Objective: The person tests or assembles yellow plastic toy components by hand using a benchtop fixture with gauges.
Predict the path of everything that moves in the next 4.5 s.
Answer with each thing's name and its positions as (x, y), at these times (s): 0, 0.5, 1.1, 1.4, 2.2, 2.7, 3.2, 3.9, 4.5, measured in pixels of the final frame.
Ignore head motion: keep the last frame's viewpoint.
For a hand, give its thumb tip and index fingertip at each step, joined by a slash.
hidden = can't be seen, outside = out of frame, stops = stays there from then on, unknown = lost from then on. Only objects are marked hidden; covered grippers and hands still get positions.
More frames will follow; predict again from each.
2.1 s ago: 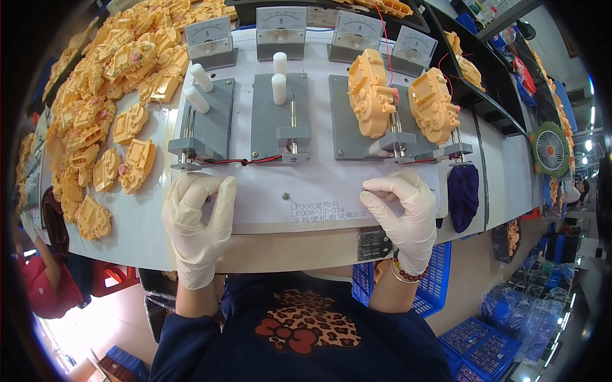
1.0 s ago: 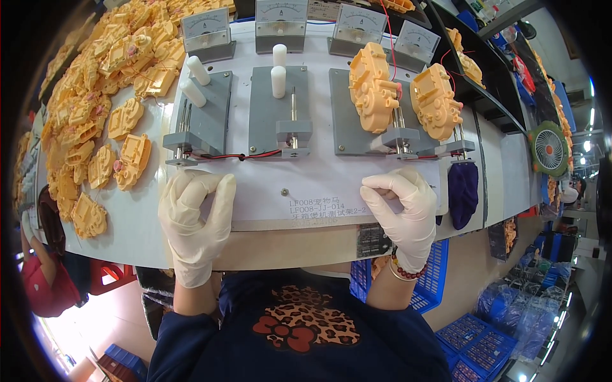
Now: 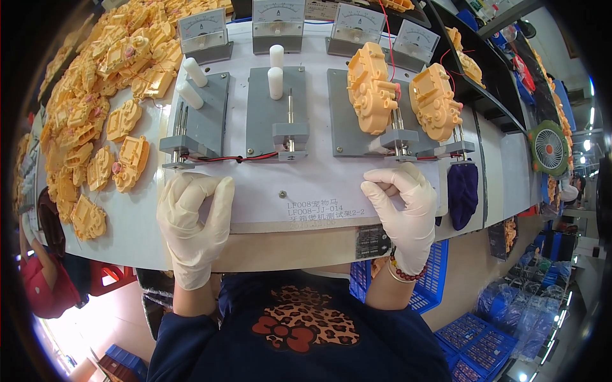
yellow plastic toy gearbox: (372, 88) (372, 88) (372, 88) (372, 88) (99, 268) hidden hidden hidden hidden
left hand: (224, 184)/(220, 187) (225, 183)/(220, 188) (225, 183)/(218, 186) (227, 183)/(220, 189) (46, 293)/(62, 221) (146, 335)/(142, 337) (210, 215)/(202, 225) (231, 179)/(225, 185) (232, 184)/(225, 191)
right hand: (365, 187)/(372, 178) (365, 187)/(370, 181) (363, 188)/(367, 181) (369, 185)/(376, 173) (403, 174)/(422, 124) (468, 195)/(483, 161) (422, 176)/(426, 176) (427, 187)/(432, 184) (426, 184)/(431, 181)

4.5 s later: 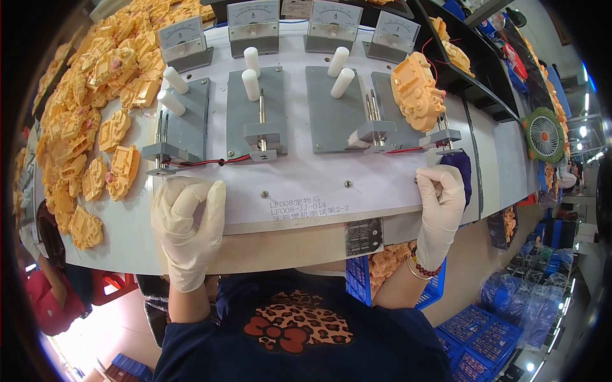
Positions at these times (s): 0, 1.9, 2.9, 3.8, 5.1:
yellow plastic toy gearbox: (418, 91) outside hidden hidden hidden
yellow plastic toy gearbox: (121, 171) (121, 171) (136, 172) (159, 58) (161, 110)
left hand: (217, 187)/(210, 194) outside (152, 187)/(124, 158) (163, 73)/(170, 48) (77, 129)/(67, 118)
right hand: (415, 177)/(420, 173) (418, 187)/(435, 160) (281, 250)/(278, 213) (197, 228)/(168, 181) (279, 238)/(284, 176)

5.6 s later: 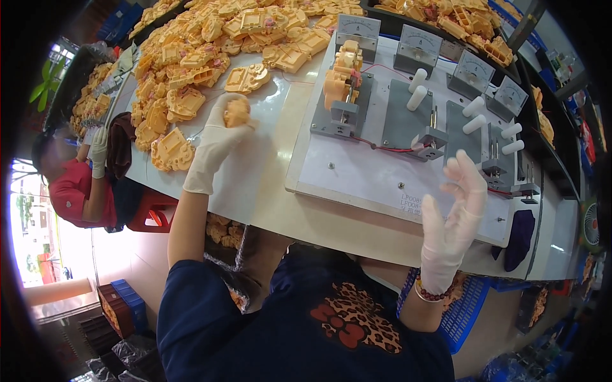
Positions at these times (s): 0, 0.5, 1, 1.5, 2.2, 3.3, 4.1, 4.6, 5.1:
yellow plastic toy gearbox: (236, 113) (294, 47) (444, 60) (421, 96) stops
yellow plastic toy gearbox: hidden hidden hidden hidden (220, 116) (408, 90) (482, 127) stops
yellow plastic toy gearbox: (172, 151) (172, 151) (172, 151) (172, 151) (172, 151) hidden hidden (190, 132) (320, 96)
left hand: (251, 122)/(244, 98) outside/(315, 0) (462, 72)/(453, 54) (406, 62)/(410, 10) (236, 137)/(219, 104) (428, 81)/(409, 24) (515, 111)/(489, 78) (197, 142)/(175, 126) (316, 105)/(323, 55)
right hand: (428, 201)/(461, 156) (410, 179)/(429, 145) (403, 197)/(419, 161) (433, 207)/(466, 167) (499, 236)/(514, 199) (464, 204)/(487, 185) (469, 204)/(499, 175) (520, 208)/(541, 189) (519, 205)/(533, 194)

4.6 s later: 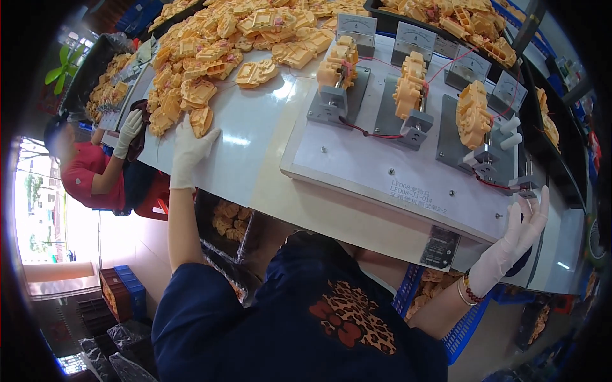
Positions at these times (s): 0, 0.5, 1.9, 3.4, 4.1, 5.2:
yellow plastic toy gearbox: (201, 120) (302, 75) (517, 144) stops
left hand: (207, 130)/(188, 114) (305, 87)/(309, 43) (351, 155)/(353, 153) (395, 179)/(391, 176) (334, 150)/(332, 143) (332, 146)/(331, 143)
right hand: (519, 205)/(543, 188) (519, 203)/(533, 192) (489, 208)/(494, 213) (454, 202)/(462, 195) (461, 201)/(466, 195) (505, 214)/(494, 185)

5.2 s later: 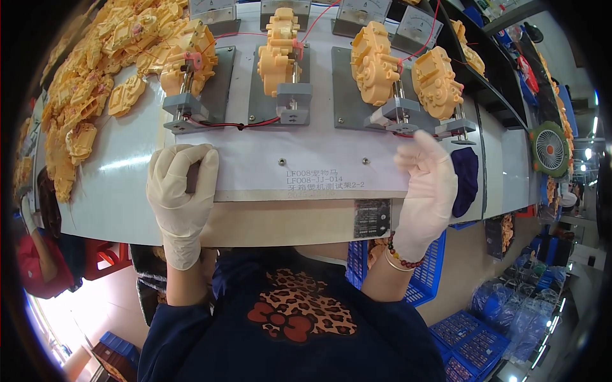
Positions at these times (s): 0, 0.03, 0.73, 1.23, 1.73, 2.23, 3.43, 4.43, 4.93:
left hand: (210, 153)/(206, 151) (210, 153)/(206, 151) (208, 153)/(202, 151) (206, 152)/(201, 151) (210, 156)/(204, 152) (353, 239)/(342, 221) (364, 268)/(347, 260) (365, 283)/(361, 263) (273, 267)/(252, 203)
right hand: (438, 168)/(417, 136) (456, 170)/(428, 129) (496, 182)/(450, 121) (494, 250)/(490, 143) (480, 214)/(486, 173) (462, 280)/(458, 160) (477, 281)/(477, 169) (484, 236)/(489, 159) (494, 248)/(485, 200)

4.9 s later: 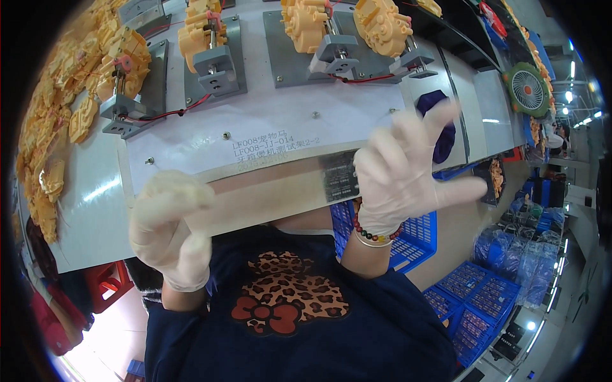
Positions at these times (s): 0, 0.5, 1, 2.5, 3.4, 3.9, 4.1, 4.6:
right hand: (482, 185)/(457, 128) (257, 248)/(265, 212) (203, 264)/(203, 261) (257, 293)/(226, 249) (183, 305)/(180, 278) (152, 216)/(167, 205) (151, 210)/(181, 230) (149, 238)/(184, 235)

